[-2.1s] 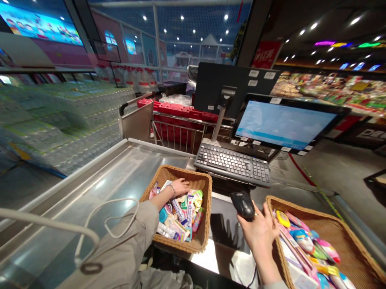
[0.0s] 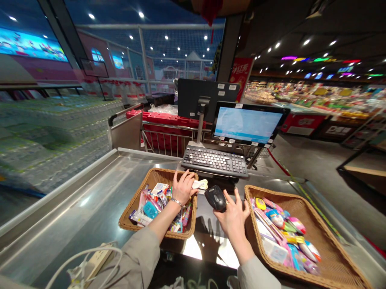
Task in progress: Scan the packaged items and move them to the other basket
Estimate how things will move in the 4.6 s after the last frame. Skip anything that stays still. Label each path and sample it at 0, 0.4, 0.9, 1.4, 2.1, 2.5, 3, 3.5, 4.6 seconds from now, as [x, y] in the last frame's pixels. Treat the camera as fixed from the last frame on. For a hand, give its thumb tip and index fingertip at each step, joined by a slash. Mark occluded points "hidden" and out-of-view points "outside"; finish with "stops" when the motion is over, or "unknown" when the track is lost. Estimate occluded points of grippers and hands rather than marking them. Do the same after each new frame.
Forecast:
black handheld barcode scanner: [215, 197] [216, 198] [222, 198] [255, 203] [295, 222] [315, 235] [321, 238] hidden [228, 194]
small cream-white candy packet: [200, 185] [201, 186] [207, 183] [232, 187] [263, 204] [272, 221] [275, 241] [264, 225] hidden
left hand: [198, 189]/[196, 181] [199, 187]/[197, 181] [204, 185]/[202, 179] [228, 188]/[227, 181] [256, 202]/[260, 196] [263, 216]/[271, 211] [275, 246]/[276, 227] [255, 216]/[257, 203] [169, 191]/[177, 186]
right hand: [219, 207]/[218, 202] [219, 207]/[218, 202] [226, 208]/[224, 202] [255, 209]/[257, 204] [290, 224]/[296, 223] [308, 236]/[317, 237] [316, 242]/[322, 243] unknown

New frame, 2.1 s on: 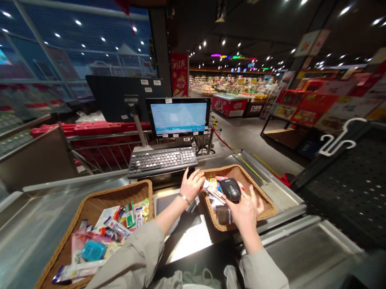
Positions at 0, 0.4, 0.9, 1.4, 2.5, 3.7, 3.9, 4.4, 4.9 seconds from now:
black handheld barcode scanner: [230, 189] [244, 192] [248, 193] hidden [181, 190] [177, 190] [176, 190] [173, 192] [172, 197]
small cream-white candy packet: [209, 185] [220, 196] [225, 210] [215, 202] hidden hidden hidden hidden hidden
green gum pack: [130, 215] [130, 215] [130, 215] [130, 215] [130, 215] [132, 219] [136, 215] [134, 208] [132, 201]
left hand: [205, 186]/[206, 180] [214, 194]/[218, 188] [226, 215]/[225, 198] [208, 198]/[207, 186] [120, 215]/[130, 204] [128, 210]/[130, 211] [127, 214]/[130, 210] [120, 212]/[127, 204] [118, 208]/[124, 197]
right hand: [227, 193]/[232, 190] [240, 196]/[246, 193] [245, 197]/[249, 195] unknown

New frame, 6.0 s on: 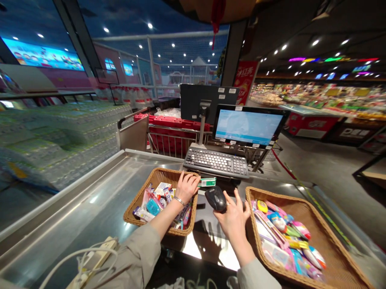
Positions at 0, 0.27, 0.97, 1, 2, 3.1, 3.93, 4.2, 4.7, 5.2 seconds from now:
black handheld barcode scanner: [216, 199] [216, 199] [217, 199] [217, 199] [253, 205] hidden [353, 261] [359, 265] [345, 254] [299, 226]
green gum pack: [207, 182] [209, 182] [210, 181] [210, 181] [238, 188] [278, 217] [293, 235] [294, 241] [292, 251] [292, 251]
left hand: [199, 186]/[201, 177] [200, 186]/[202, 177] [200, 184]/[203, 176] [201, 184]/[203, 176] [228, 188]/[232, 179] [264, 207]/[272, 204] [283, 233]/[283, 224] [290, 241]/[286, 232] [292, 239]/[287, 228] [264, 216]/[263, 202]
right hand: [219, 208]/[218, 202] [220, 207]/[218, 201] [220, 207]/[219, 201] [221, 207]/[219, 201] [252, 212]/[254, 207] unknown

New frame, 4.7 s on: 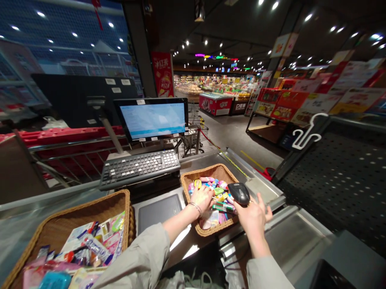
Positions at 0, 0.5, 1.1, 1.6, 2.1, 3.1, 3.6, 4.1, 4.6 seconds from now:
black handheld barcode scanner: [239, 193] [215, 192] [184, 190] [166, 196] [162, 198] [165, 199] [161, 200] [158, 202] [158, 202]
pink candy stick: hidden hidden hidden [121, 251] [121, 251] [119, 251] [107, 245] [105, 249] [105, 245]
left hand: [216, 202]/[213, 195] [195, 199]/[192, 186] [153, 212]/[149, 196] [119, 223]/[116, 209] [120, 232]/[122, 219] [126, 244]/[124, 235] [105, 240]/[105, 232] [97, 253]/[95, 246] [94, 248]/[93, 243]

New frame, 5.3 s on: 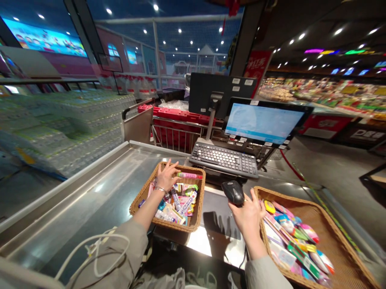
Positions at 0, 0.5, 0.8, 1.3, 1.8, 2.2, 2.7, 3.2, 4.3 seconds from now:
black handheld barcode scanner: [233, 193] [231, 193] [229, 194] [225, 195] [225, 196] [227, 196] [239, 196] [265, 203] [320, 233]
pink candy stick: [190, 176] [204, 175] [211, 177] [218, 178] [219, 178] [221, 179] [228, 180] [243, 183] [288, 202]
left hand: [178, 176]/[179, 173] [193, 176]/[193, 173] [200, 176]/[199, 174] [206, 178]/[206, 175] [206, 178]/[208, 176] [208, 178]/[208, 175] [215, 178]/[216, 175] [230, 181]/[231, 178] [265, 194]/[267, 191]
right hand: [232, 200]/[235, 195] [231, 201]/[232, 196] [230, 203]/[230, 197] [227, 204]/[226, 197] [227, 205]/[226, 199] [229, 205]/[228, 198] [240, 205]/[242, 199] [264, 211]/[268, 203] [312, 234]/[319, 234]

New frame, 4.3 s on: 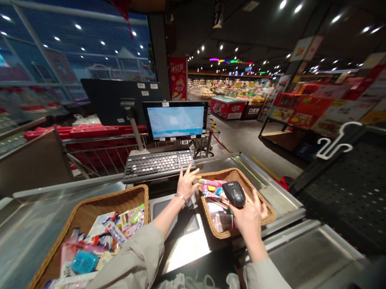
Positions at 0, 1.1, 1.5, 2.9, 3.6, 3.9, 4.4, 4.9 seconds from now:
black handheld barcode scanner: [234, 193] [255, 197] [254, 197] [183, 191] [175, 196] stops
pink candy stick: [210, 183] [231, 194] [232, 200] [224, 207] stops
white and purple candy stick: [134, 238] [134, 238] [134, 238] [134, 238] [134, 238] [134, 238] [138, 230] [123, 214]
left hand: [200, 183]/[200, 179] [222, 196]/[223, 193] [227, 199]/[225, 193] [138, 206]/[133, 195] [140, 222]/[136, 211] [143, 228]/[141, 215] [137, 224]/[135, 215] [128, 215]/[126, 212]
right hand: [229, 198]/[235, 194] [251, 201]/[255, 201] [250, 200]/[255, 199] [181, 199]/[185, 192] [174, 204]/[178, 197] [175, 203]/[179, 197] [175, 204]/[180, 196] [173, 205]/[177, 199]

